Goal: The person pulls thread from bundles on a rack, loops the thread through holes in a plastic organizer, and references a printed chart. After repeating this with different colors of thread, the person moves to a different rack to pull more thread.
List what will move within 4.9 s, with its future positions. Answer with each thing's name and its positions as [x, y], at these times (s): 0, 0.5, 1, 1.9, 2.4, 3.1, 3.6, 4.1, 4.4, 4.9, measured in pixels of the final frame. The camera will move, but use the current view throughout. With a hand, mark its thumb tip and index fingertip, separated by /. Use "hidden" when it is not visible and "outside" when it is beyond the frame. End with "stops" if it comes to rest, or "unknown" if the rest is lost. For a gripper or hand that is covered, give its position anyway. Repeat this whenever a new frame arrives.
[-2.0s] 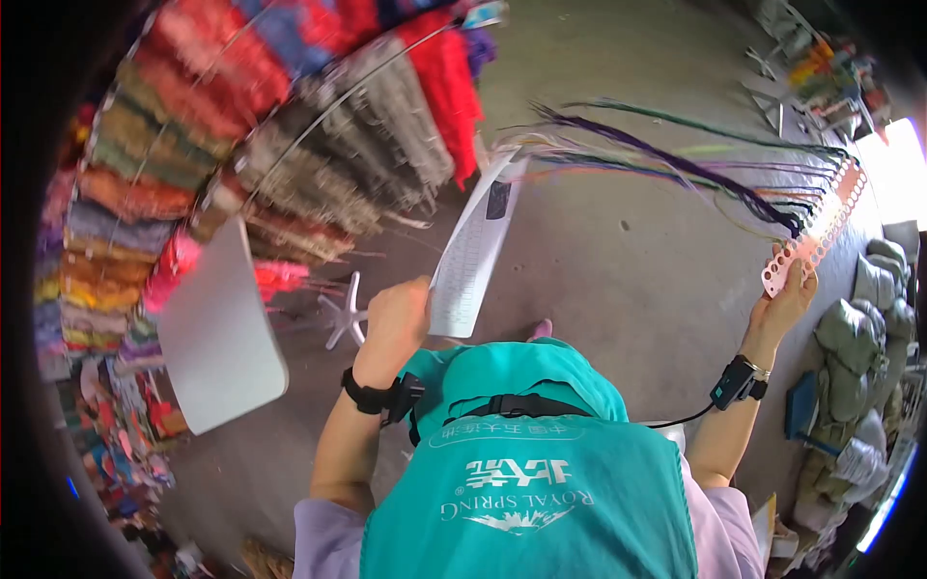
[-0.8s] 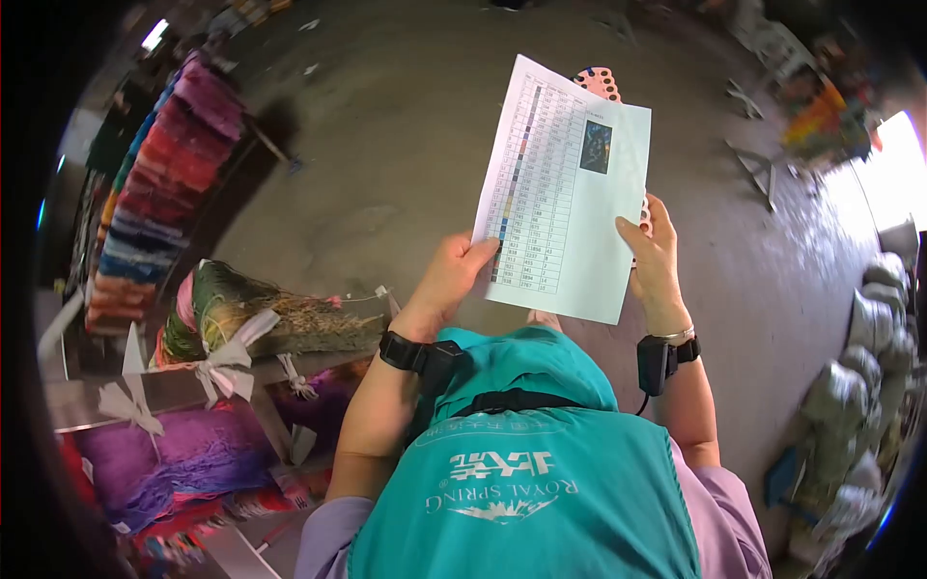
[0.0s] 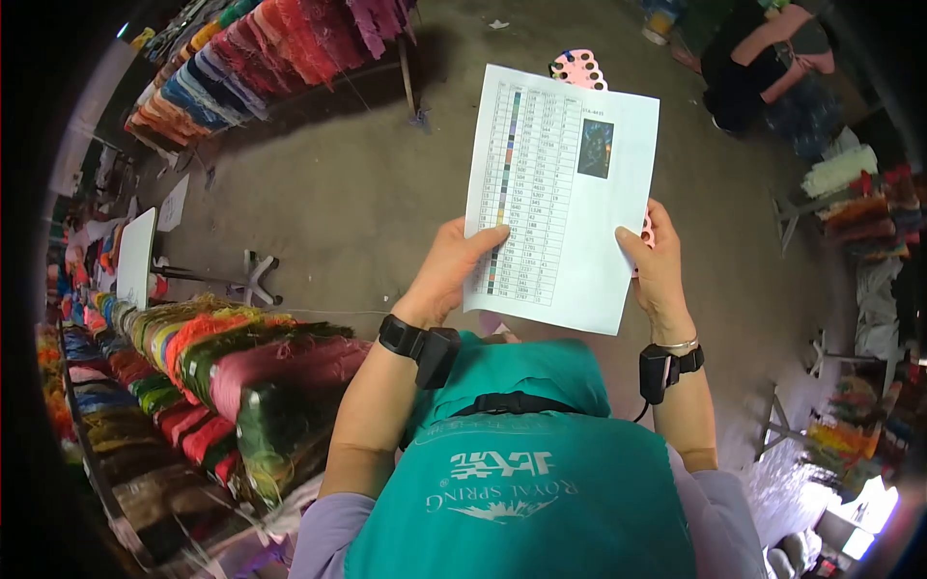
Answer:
printed paper color chart: [562, 198] [368, 39] [214, 110] [113, 249] [121, 260] stops
pink plastic thread organizer with threads: [585, 75] outside [229, 50] hidden [120, 243] stops
left hand: [500, 230]/[509, 223] [349, 84]/[357, 88] [211, 145]/[217, 146] [121, 255]/[125, 257] [132, 251]/[135, 252] [78, 427]/[75, 437] unknown
right hand: [616, 226]/[621, 197] [436, 46]/[436, 34] [258, 52]/[258, 50] unknown

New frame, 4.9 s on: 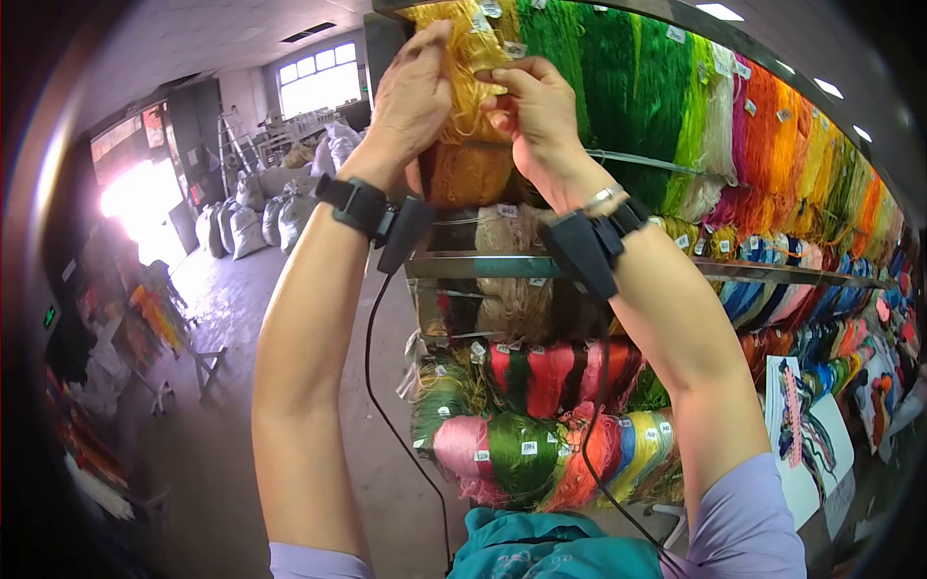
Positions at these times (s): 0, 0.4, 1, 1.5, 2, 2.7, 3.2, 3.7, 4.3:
golden yellow thread strand: [485, 78] [668, 240] [845, 451] [836, 517] [854, 469] [806, 460] [798, 456] stops
left hand: [438, 69]/[445, 27] [491, 146]/[509, 98] [837, 448]/[846, 430] [863, 477]/[857, 481] [837, 414]/[833, 420] [804, 462]/[804, 465] [793, 457]/[788, 455] [791, 456]/[790, 458] [796, 458]/[798, 459]
right hand: [501, 71]/[500, 71] [720, 293]/[716, 289] [859, 461]/[857, 462] [852, 492]/[850, 467] [861, 468]/[858, 468] [809, 465]/[808, 462] [799, 452]/[799, 452] stops

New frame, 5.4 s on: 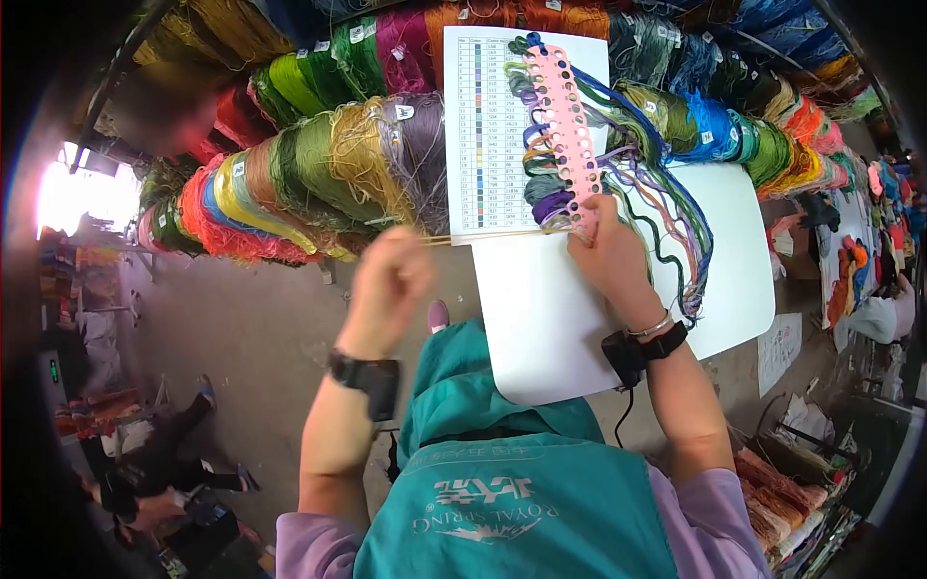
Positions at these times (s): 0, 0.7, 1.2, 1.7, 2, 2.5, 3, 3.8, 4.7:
pink plastic thread organizer with threads: [566, 133] [564, 119] [506, 78] stops
pale yellow-beige thread strand: hidden hidden hidden hidden hidden hidden [283, 357] [625, 489] [598, 321]
left hand: [407, 238]/[395, 260] [274, 235]/[272, 220] [161, 210]/[152, 194] [176, 218]/[165, 195] [175, 220]/[163, 195] [177, 220]/[166, 195] [186, 340]/[177, 319] [615, 504]/[604, 496] [591, 316]/[588, 327]
right hand: [578, 237]/[592, 205] [574, 211]/[583, 195] unknown

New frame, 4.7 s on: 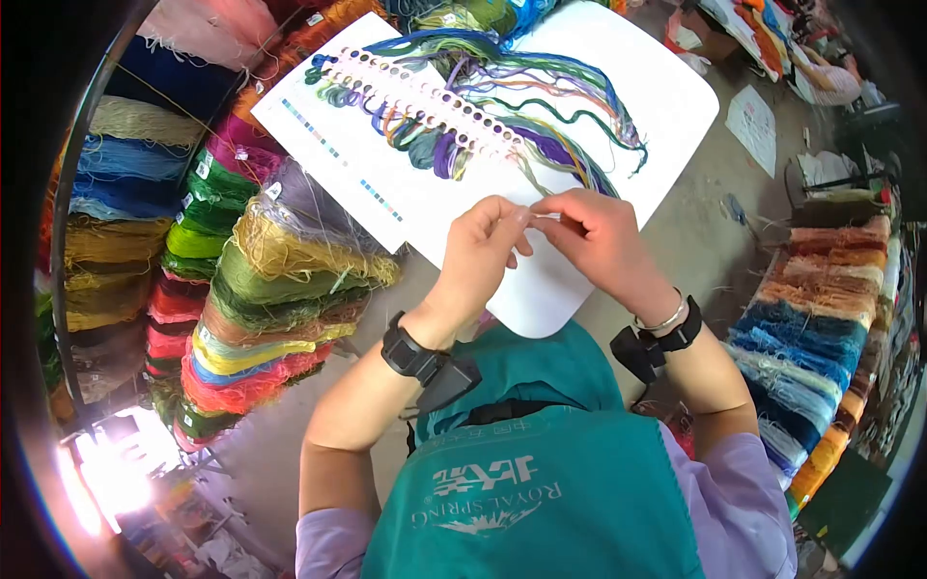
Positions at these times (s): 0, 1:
pale yellow-beige thread strand: [533, 211] [548, 185]
left hand: [524, 213]/[532, 223] [503, 147]/[511, 152]
right hand: [546, 223]/[544, 212] [507, 131]/[507, 133]

